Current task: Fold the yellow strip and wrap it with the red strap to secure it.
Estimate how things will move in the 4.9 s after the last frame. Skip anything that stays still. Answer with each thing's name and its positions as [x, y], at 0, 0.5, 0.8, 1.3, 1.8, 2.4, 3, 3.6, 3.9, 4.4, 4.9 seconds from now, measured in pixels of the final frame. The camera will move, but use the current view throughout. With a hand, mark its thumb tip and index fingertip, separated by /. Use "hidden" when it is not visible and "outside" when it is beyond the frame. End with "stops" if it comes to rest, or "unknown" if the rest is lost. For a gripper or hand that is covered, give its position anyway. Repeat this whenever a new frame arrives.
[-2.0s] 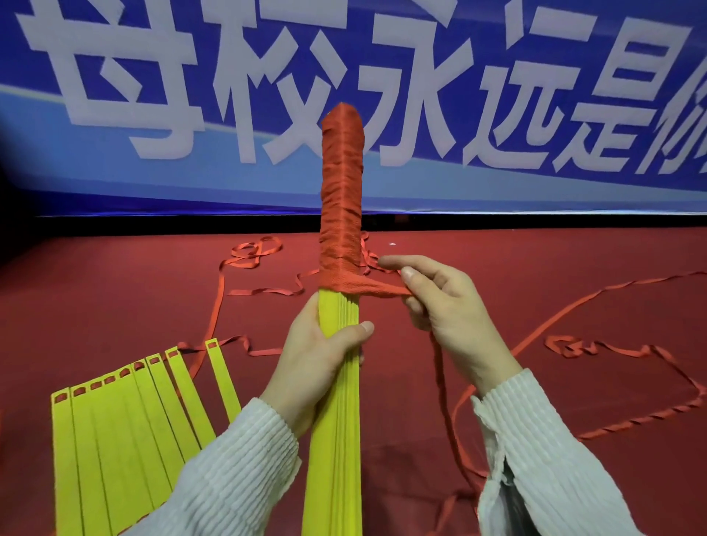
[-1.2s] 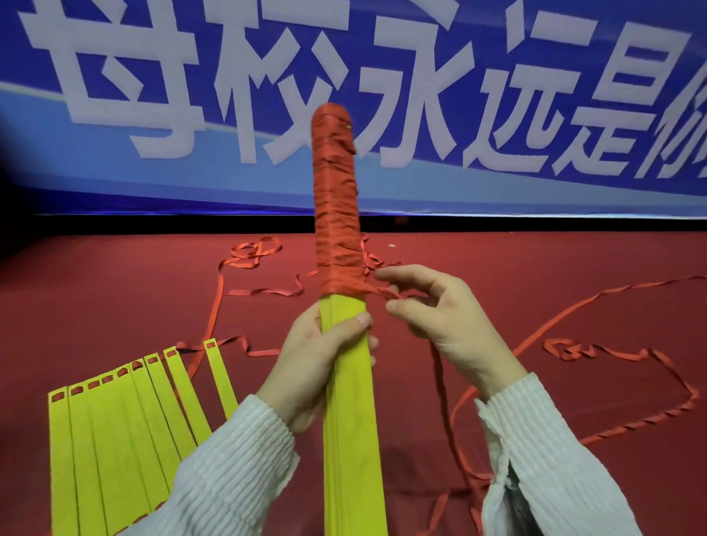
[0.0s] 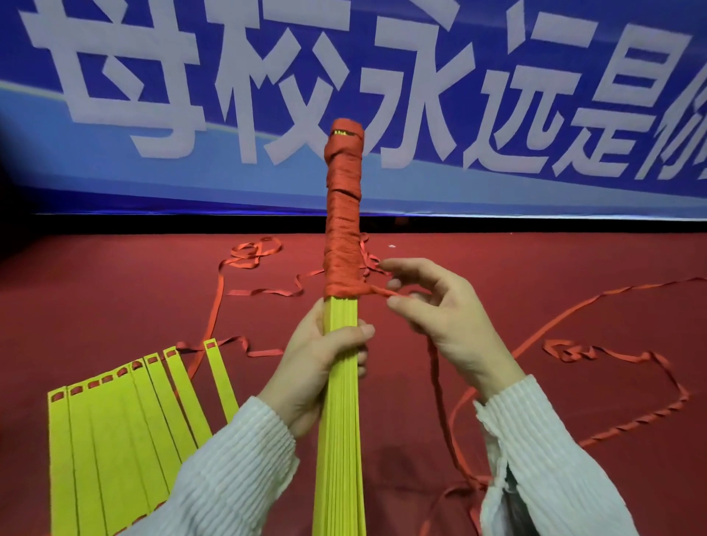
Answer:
bundle of folded yellow strips: [341, 312] [346, 304] [350, 304] [338, 300] [374, 298] [347, 299] [362, 299] [340, 297] [350, 293] [342, 293] [340, 294]
long red strap: [382, 291] [376, 281] [386, 294] [372, 294] [394, 278] [394, 286] [382, 279] [388, 276] [392, 274] [379, 280] [382, 311]
left hand: [378, 331]/[362, 317] [381, 332]/[358, 293] [382, 334]/[360, 289] [372, 323]/[346, 284] [383, 319]/[395, 297] [375, 316]/[361, 304] [393, 318]/[397, 315] [367, 315]/[356, 300] [370, 313]/[351, 281] [364, 307]/[345, 279] [364, 305]/[338, 272]
right hand: [388, 300]/[382, 268] [385, 278]/[385, 298] [392, 287]/[376, 302] [382, 294]/[386, 300] [376, 271]/[411, 301] [404, 267]/[383, 263] [375, 268]/[400, 300] [415, 261]/[393, 256] [410, 255]/[403, 294] [399, 278]/[384, 277] [389, 319]/[382, 310]

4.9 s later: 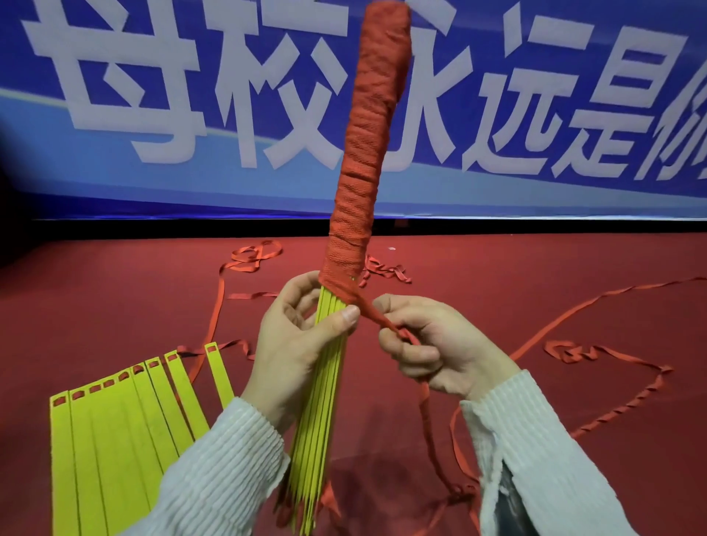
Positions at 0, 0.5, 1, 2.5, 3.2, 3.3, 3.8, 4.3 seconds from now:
bundle of folded yellow strips: [335, 298] [342, 297] [349, 311] [333, 311] [333, 304] [331, 305] [356, 299] [330, 300]
long red strap: [377, 315] [384, 274] [368, 291] [379, 286] [380, 292] [358, 292] [379, 282] [369, 279]
left hand: [358, 310]/[334, 277] [362, 312]/[337, 278] [390, 330]/[371, 309] [363, 328]/[353, 311] [360, 318]/[331, 285] [358, 316]/[329, 285] [363, 313]/[364, 288] [371, 325]/[350, 311]
right hand: [384, 323]/[376, 314] [396, 270]/[399, 279] [370, 299]/[380, 303] [404, 268]/[388, 256] [386, 266]/[371, 275] [368, 294]/[370, 300] [384, 281]/[396, 296] [385, 291]/[375, 262]

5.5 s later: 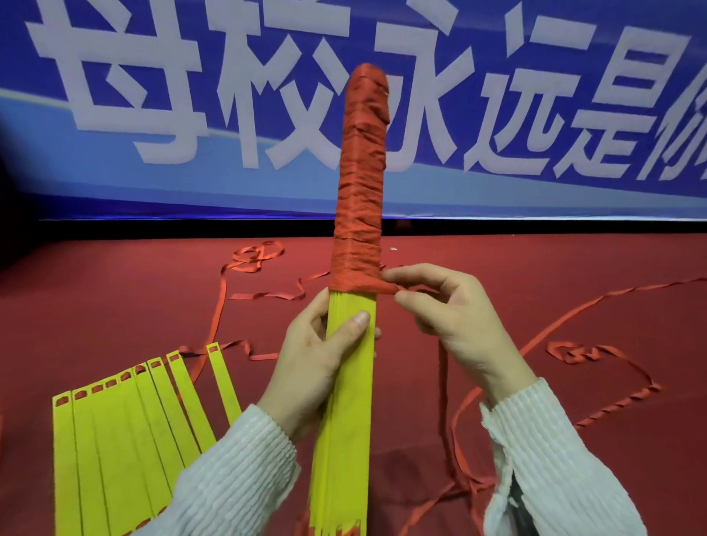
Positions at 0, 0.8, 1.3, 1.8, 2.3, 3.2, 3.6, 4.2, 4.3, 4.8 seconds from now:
bundle of folded yellow strips: [352, 302] [363, 296] [357, 297] [346, 303] [347, 297] [333, 299] [326, 297] [321, 299] [325, 301] [361, 314]
long red strap: [386, 287] [380, 279] [383, 283] [380, 284] [378, 281] [382, 284] [375, 296] [352, 289] [357, 289] [373, 283]
left hand: [372, 312]/[369, 300] [362, 306]/[381, 297] [355, 308]/[359, 295] [381, 330]/[371, 316] [381, 332]/[352, 289] [359, 316]/[351, 315] [357, 311]/[348, 306] [349, 311]/[346, 289] [354, 314]/[351, 292] [402, 341]/[397, 315]
right hand: [392, 293]/[387, 281] [386, 282]/[400, 288] [385, 276]/[409, 296] [393, 294]/[385, 268] [384, 277]/[389, 293] [401, 290]/[385, 278] [382, 302]/[372, 310] [368, 295]/[358, 293] [371, 289]/[370, 294] [361, 290]/[394, 309]

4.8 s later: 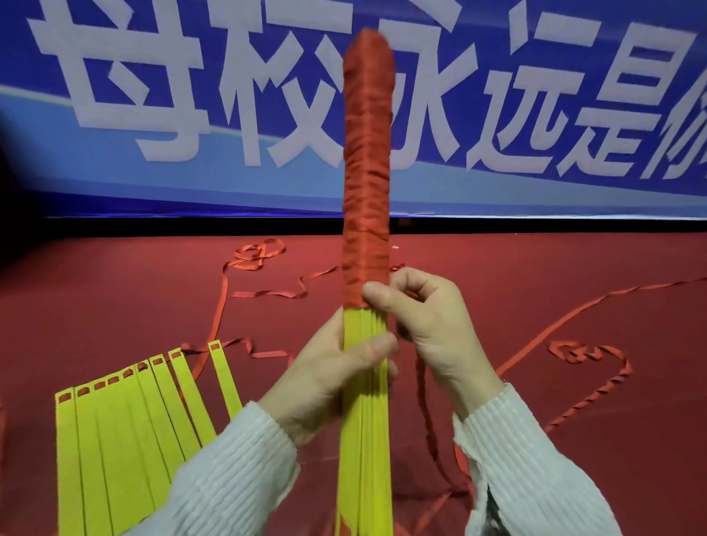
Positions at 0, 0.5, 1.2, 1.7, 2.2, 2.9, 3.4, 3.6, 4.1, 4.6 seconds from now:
bundle of folded yellow strips: [363, 313] [333, 300] [349, 299] [342, 307] [371, 306] [344, 281] [337, 297] [331, 301] [316, 300] [330, 280]
long red strap: [376, 282] [382, 283] [377, 284] [369, 290] [383, 286] [360, 269] [348, 279] [355, 291] [359, 288] [373, 282]
left hand: [405, 341]/[400, 314] [374, 325]/[354, 312] [383, 327]/[368, 292] [372, 327]/[327, 291] [402, 327]/[389, 306] [371, 307]/[336, 281] [370, 315]/[365, 300] [364, 320]/[349, 304] [342, 318]/[332, 297] [364, 309]/[340, 278]
right hand: [363, 288]/[397, 308] [409, 279]/[385, 253] [382, 293]/[397, 290] [382, 287]/[396, 303] [380, 287]/[394, 300] [360, 269]/[371, 271] [353, 280]/[363, 288] [366, 303]/[368, 300] [383, 283]/[365, 287] [383, 279]/[374, 296]

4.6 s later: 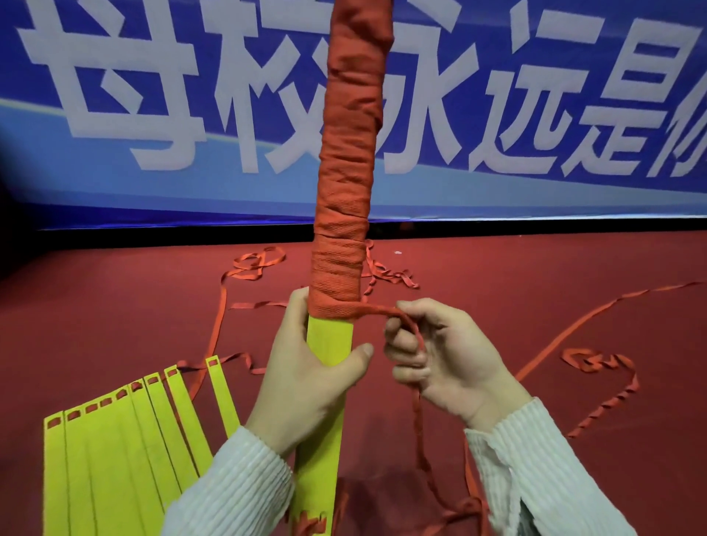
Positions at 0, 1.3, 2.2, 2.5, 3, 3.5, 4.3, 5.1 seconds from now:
bundle of folded yellow strips: [333, 309] [325, 319] [309, 321] [218, 298] [268, 303] [301, 329] [327, 334] [355, 334]
long red strap: [382, 311] [371, 306] [378, 306] [369, 381] [449, 208] [412, 353] [351, 330] [382, 328]
left hand: [372, 343]/[344, 307] [354, 349]/[328, 304] [359, 352]/[351, 327] [275, 305]/[263, 263] [313, 322]/[293, 322] [334, 345]/[318, 352] [360, 356]/[339, 324] [387, 365]/[358, 323]
right hand: [393, 306]/[384, 328] [393, 313]/[380, 310] [411, 334]/[395, 307] [415, 365]/[409, 379] [475, 284]/[470, 264] [475, 342]/[456, 346] [356, 345]/[353, 333] [387, 319]/[398, 334]

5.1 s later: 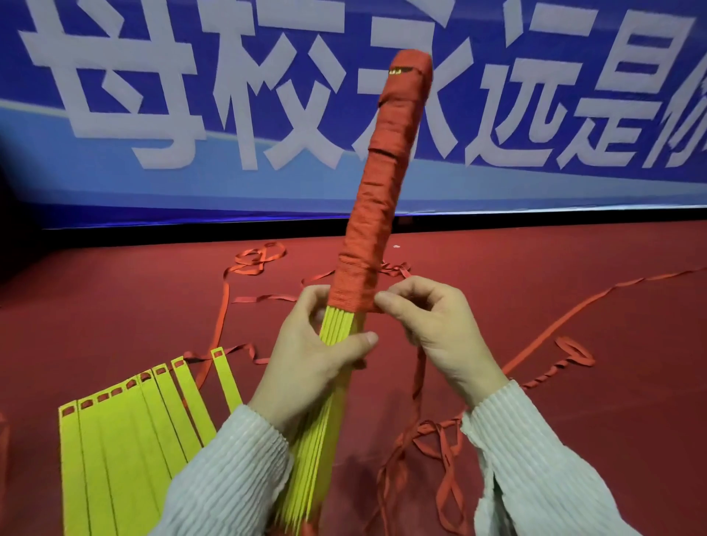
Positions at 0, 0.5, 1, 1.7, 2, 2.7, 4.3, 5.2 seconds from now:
bundle of folded yellow strips: [348, 309] [358, 304] [347, 298] [341, 292] [337, 291] [359, 301] [345, 299] [369, 314]
long red strap: [372, 303] [381, 289] [386, 286] [378, 303] [365, 293] [386, 292] [376, 306] [390, 301]
left hand: [377, 336]/[350, 299] [387, 321]/[379, 295] [381, 330]/[361, 289] [371, 331]/[332, 286] [367, 328]/[329, 287] [382, 323]/[376, 317] [381, 336]/[383, 328] [388, 355]/[406, 344]
right hand: [377, 295]/[387, 308] [382, 294]/[380, 296] [406, 299]/[375, 275] [403, 337]/[389, 307] [370, 305]/[380, 307] [390, 295]/[386, 303] [382, 320]/[369, 276] [372, 311]/[384, 296]

